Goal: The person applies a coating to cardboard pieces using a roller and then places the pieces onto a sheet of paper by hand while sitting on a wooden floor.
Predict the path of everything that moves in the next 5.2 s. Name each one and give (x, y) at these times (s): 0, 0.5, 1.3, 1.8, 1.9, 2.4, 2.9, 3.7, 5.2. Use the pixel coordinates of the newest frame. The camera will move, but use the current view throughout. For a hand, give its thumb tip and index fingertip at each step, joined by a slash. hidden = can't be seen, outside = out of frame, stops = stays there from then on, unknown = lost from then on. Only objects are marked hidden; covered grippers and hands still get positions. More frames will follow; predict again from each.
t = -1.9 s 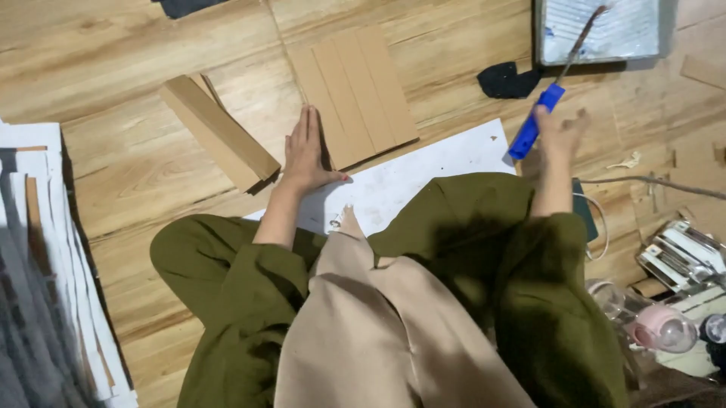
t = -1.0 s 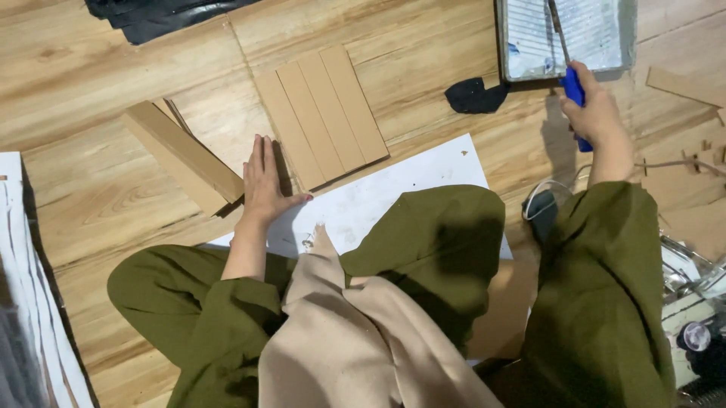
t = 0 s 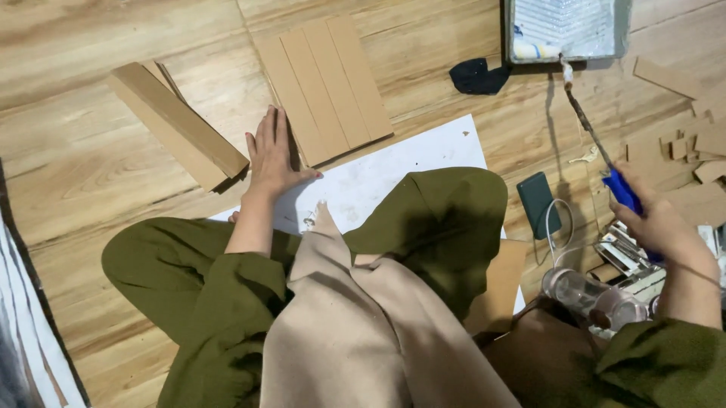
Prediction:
paint roller with blue handle: (592, 134) (584, 27) (406, 163) (372, 138) (368, 119) (395, 199) (367, 205) (360, 222) (392, 192)
left hand: (320, 177)/(280, 108) (321, 172)/(280, 101) (315, 180)/(280, 110) (316, 175)/(281, 106) (315, 175)/(281, 106) (315, 169)/(283, 107) (313, 170)/(285, 114) (254, 141)/(250, 107) (311, 173)/(278, 103)
right hand: (614, 207)/(619, 162) (584, 84)/(590, 41) (438, 246)/(444, 196) (417, 220)/(409, 180) (412, 199)/(399, 156) (448, 282)/(438, 236) (435, 293)/(419, 244) (426, 317)/(416, 257) (450, 281)/(444, 232)

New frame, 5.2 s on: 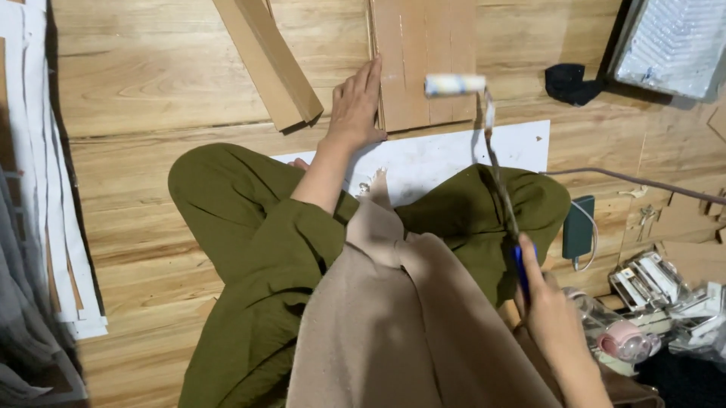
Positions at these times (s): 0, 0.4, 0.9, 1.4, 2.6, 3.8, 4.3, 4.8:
paint roller with blue handle: (500, 187) (504, 207) (639, 69) (647, 60) stops
cardboard strip: (391, 61) (391, 61) (391, 61) (391, 61) (386, 49) (406, 45) (406, 37) (410, 40)
cardboard strip: (415, 59) (415, 59) (415, 59) (415, 59) (404, 49) (433, 46) (433, 38) (428, 43)
cardboard strip: (439, 57) (439, 57) (439, 57) (439, 57) (439, 57) (455, 44) stops
cardboard strip: (463, 54) (463, 54) (463, 54) (465, 44) (464, 48) (471, 43) stops
left hand: (384, 140)/(378, 56) (384, 141)/(378, 60) (385, 118)/(376, 63) (384, 113)/(375, 72) (380, 100)/(374, 75) (408, 129)/(400, 76) (408, 117)/(387, 67) (380, 105)/(378, 89)
right hand: (516, 285)/(525, 236) (512, 304)/(532, 257) (596, 91)/(622, 90) (481, 96)/(477, 83) (472, 93)/(459, 92) (451, 124)/(466, 106) (410, 118)/(426, 115) (408, 109)/(413, 111)

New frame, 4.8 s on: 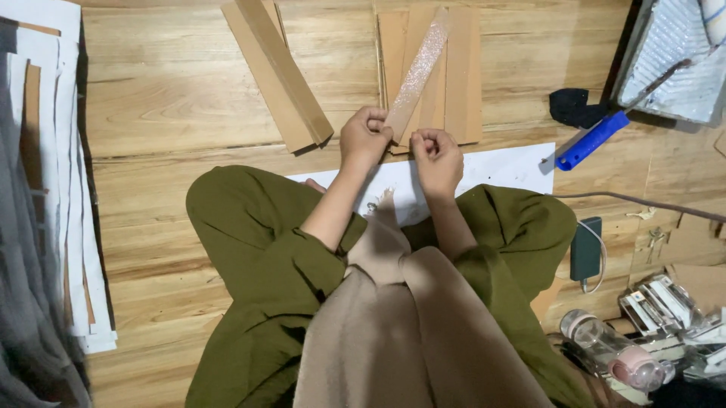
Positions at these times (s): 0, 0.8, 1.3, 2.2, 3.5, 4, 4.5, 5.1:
cardboard strip: (417, 73) (414, 74) (401, 66) (407, 71) (404, 82) stops
left hand: (388, 131)/(386, 116) (412, 139)/(389, 101) (388, 132)/(382, 118) (403, 129)/(396, 126) (397, 135)/(386, 98) (398, 134)/(386, 103) (401, 132)/(386, 100) (396, 127)/(386, 98)
right hand: (415, 137)/(419, 138) (492, 135)/(493, 136) (489, 133)/(489, 130) (402, 124)/(401, 125) (483, 119)/(493, 106) (483, 108)/(482, 98) (472, 115)/(494, 97) (486, 105)/(485, 95)

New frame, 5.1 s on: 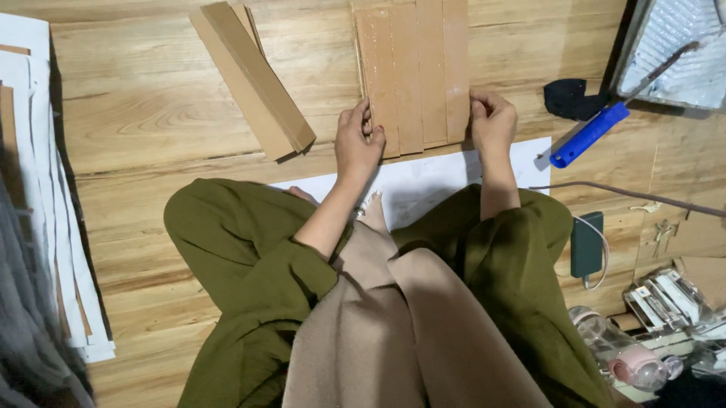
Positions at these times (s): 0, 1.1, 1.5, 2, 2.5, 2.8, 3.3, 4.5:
paint roller with blue handle: (643, 83) (643, 83) (643, 83) (643, 83) (645, 96) (675, 72) (674, 104) (470, 214)
cardboard strip: (382, 83) (382, 97) (415, 51) (529, 17) stops
cardboard strip: (407, 78) (411, 98) (449, 55) (551, 23) stops
cardboard strip: (432, 73) (440, 92) (479, 54) (573, 27) stops
cardboard strip: (456, 69) (470, 95) (508, 58) (595, 34) stops
left hand: (379, 131)/(367, 103) (361, 123)/(362, 111) (372, 103)/(364, 81) (366, 123)/(359, 100) (372, 130)/(360, 101) (373, 136)/(363, 104) (374, 137)/(366, 107) (384, 165)/(361, 110)
right hand: (474, 103)/(472, 93) (479, 153)/(477, 125) (501, 133)/(504, 113) (586, 85)/(591, 80) (577, 149)/(592, 148) (642, 133)/(669, 113) (640, 185)/(675, 154) (502, 332)/(506, 281)

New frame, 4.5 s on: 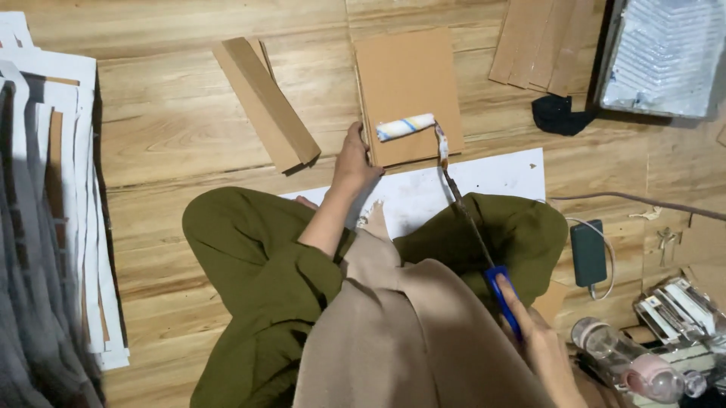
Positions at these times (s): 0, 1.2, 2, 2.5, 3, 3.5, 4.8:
paint roller with blue handle: (464, 212) (455, 231) (481, 240) (485, 154) (492, 156) (513, 238) (470, 236)
bundle of cardboard strips: (267, 104) (260, 96) (270, 104) (262, 107) (273, 98) (279, 90) (261, 84)
left hand: (383, 171)/(361, 121) (293, 113)/(253, 116) (295, 126)/(256, 116) (292, 112)/(252, 116) (281, 93)/(266, 102) (280, 84)/(279, 95) (251, 98)/(258, 83)
right hand: (501, 326)/(502, 275) (491, 350)/(495, 292) (512, 352)/(514, 308) (500, 260)/(503, 215) (513, 257)/(517, 211) (543, 349)/(542, 299) (502, 340)/(500, 294)

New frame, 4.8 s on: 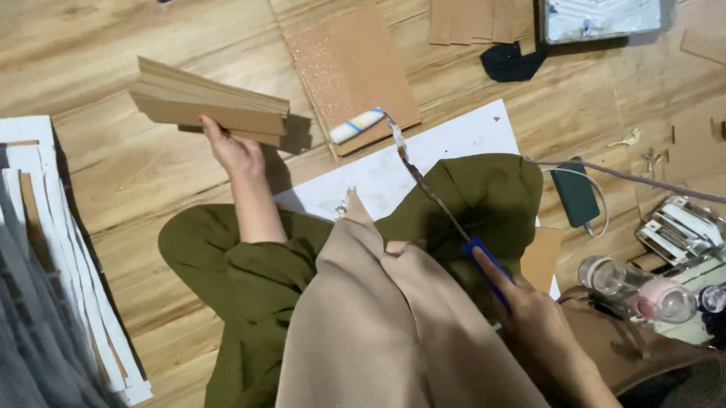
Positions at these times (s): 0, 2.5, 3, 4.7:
paint roller with blue handle: (437, 201) (579, 24) stops
right hand: (490, 293)/(480, 250) (400, 105)/(404, 90) (404, 94)/(406, 87) (403, 91)/(404, 93)

